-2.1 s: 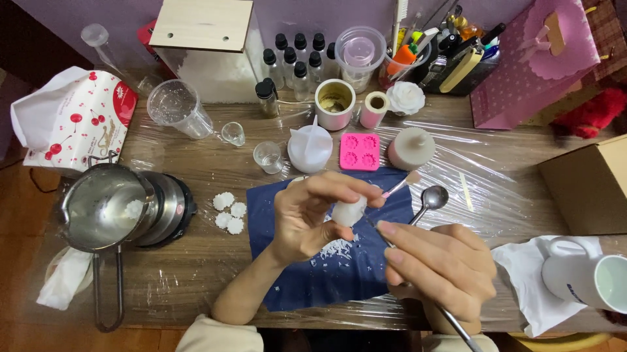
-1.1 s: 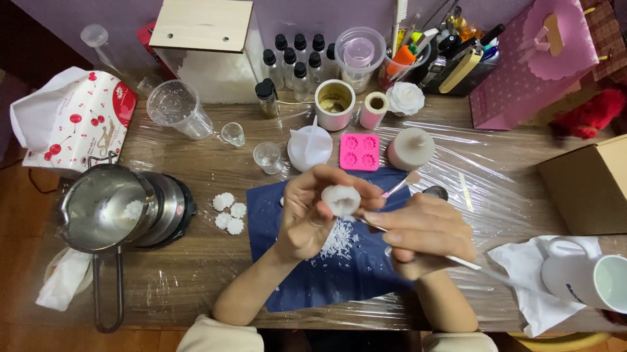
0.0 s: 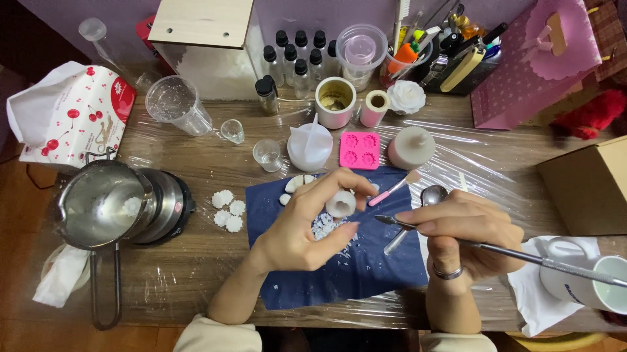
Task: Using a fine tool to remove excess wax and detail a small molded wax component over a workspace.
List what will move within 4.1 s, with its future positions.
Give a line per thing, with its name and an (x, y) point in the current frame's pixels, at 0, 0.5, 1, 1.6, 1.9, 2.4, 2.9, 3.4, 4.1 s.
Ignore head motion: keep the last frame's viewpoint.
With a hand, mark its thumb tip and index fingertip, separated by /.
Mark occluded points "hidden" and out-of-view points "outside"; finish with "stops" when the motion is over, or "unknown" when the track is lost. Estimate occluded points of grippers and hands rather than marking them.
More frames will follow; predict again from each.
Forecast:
small white molded wax piece: (340, 203) (347, 212) (333, 225) (340, 235) (343, 240) (344, 244) (345, 232) (339, 243) hidden
long metal carving tool: (490, 248) (441, 275) (417, 290) (426, 286) (432, 284) (440, 283) (460, 267) (468, 208) (442, 225)
left hand: (355, 228)/(371, 196) (368, 230)/(367, 201) (358, 225)/(347, 226) (365, 214)/(346, 227) (369, 222)/(345, 231) (374, 241)/(345, 240) (382, 233)/(348, 229) (375, 232)/(350, 236) (364, 204)/(340, 220)
right hand: (441, 236)/(422, 234) (386, 242)/(377, 234) (366, 264)/(354, 244) (362, 251)/(355, 245) (367, 253)/(361, 252) (367, 243)/(358, 251) (367, 231)/(358, 235) (384, 233)/(372, 238) (374, 227)/(367, 232)

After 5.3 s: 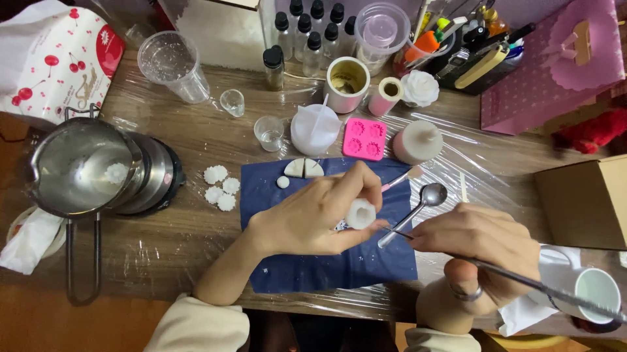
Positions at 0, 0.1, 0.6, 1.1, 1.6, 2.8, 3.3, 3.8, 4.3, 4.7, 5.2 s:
small white molded wax piece: (360, 213) (360, 215) (370, 224) (357, 228) (356, 228) (354, 240) (354, 218) (352, 217) (351, 221) (347, 221) (348, 226)
long metal carving tool: (495, 269) (493, 277) (458, 290) (448, 296) (429, 297) (506, 231) (444, 302) (409, 292) (434, 288) (457, 268) (486, 239)
left hand: (383, 231)/(371, 201) (388, 235)/(375, 206) (393, 245)/(393, 224) (396, 244)/(370, 224) (400, 221)/(367, 220) (394, 245)/(371, 237) (397, 217)/(368, 219) (396, 202)/(362, 214) (393, 212)/(364, 215) (379, 221)/(363, 214) (381, 228)/(364, 220)
right hand: (458, 269)/(418, 247) (454, 270)/(422, 247) (430, 291)/(408, 255) (414, 301)/(404, 259) (388, 282)/(384, 251) (446, 241)/(407, 236) (392, 279)/(384, 247) (372, 273)/(372, 248) (391, 267)/(378, 245) (399, 248)/(378, 233) (415, 235)/(385, 230)

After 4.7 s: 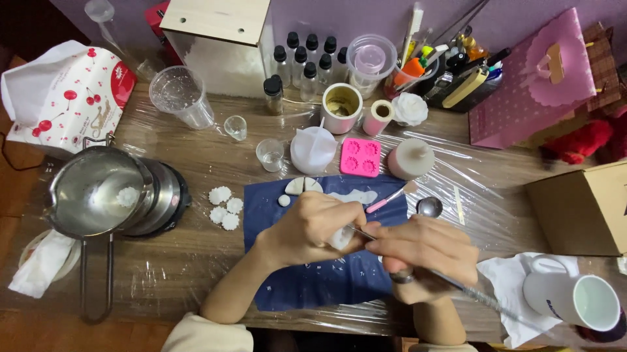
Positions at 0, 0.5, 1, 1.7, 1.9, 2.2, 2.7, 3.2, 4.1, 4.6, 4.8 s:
small white molded wax piece: (341, 237) (343, 242) (345, 254) (336, 239) (326, 234) (340, 264) (347, 238) (330, 195) (337, 193) (345, 208) (347, 209)
long metal carving tool: (441, 277) (464, 248) (472, 224) (500, 248) (474, 256) (469, 330) (421, 310) (409, 265) (412, 263) (430, 255) (430, 259)
left hand: (371, 236)/(356, 230) (374, 242)/(358, 235) (378, 252)/(362, 248) (377, 250)/(366, 240) (371, 240)/(357, 239) (381, 264)/(363, 260) (371, 253)/(359, 239) (317, 189)/(362, 190) (330, 197)/(345, 180) (334, 211)/(341, 195) (338, 212)/(345, 198)
right hand: (387, 260)/(370, 247) (399, 247)/(375, 243) (397, 241)/(380, 252) (420, 251)/(395, 247) (401, 255)/(386, 245) (429, 320)/(417, 298) (413, 321)/(405, 312) (433, 278)/(402, 250) (398, 216)/(391, 205) (426, 242)/(387, 209) (423, 254)/(385, 211)

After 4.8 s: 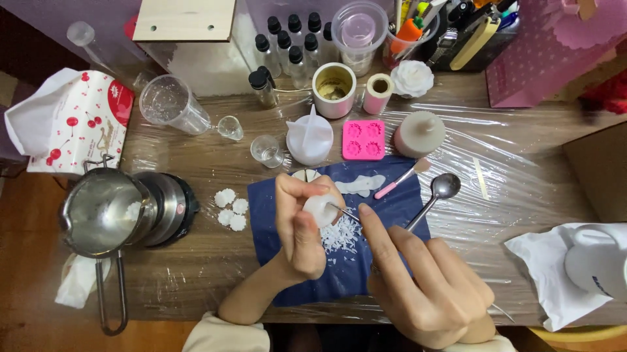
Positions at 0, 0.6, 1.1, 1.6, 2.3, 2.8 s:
small white molded wax piece: (320, 210) (324, 218) (328, 215) (328, 201) (328, 207) (305, 210)
long metal carving tool: (416, 259) (425, 267) (429, 261) (430, 237) (437, 249) (427, 224)
left hand: (304, 218)/(321, 197) (303, 217)/(328, 202) (305, 211)/(333, 204) (309, 188)/(339, 194) (309, 197)/(340, 199) (295, 183)/(327, 212)
right hand: (408, 254)/(364, 208) (405, 259)/(367, 215) (412, 248)/(365, 210) (396, 226)/(368, 199) (386, 222)/(366, 201) (375, 220)/(369, 214)

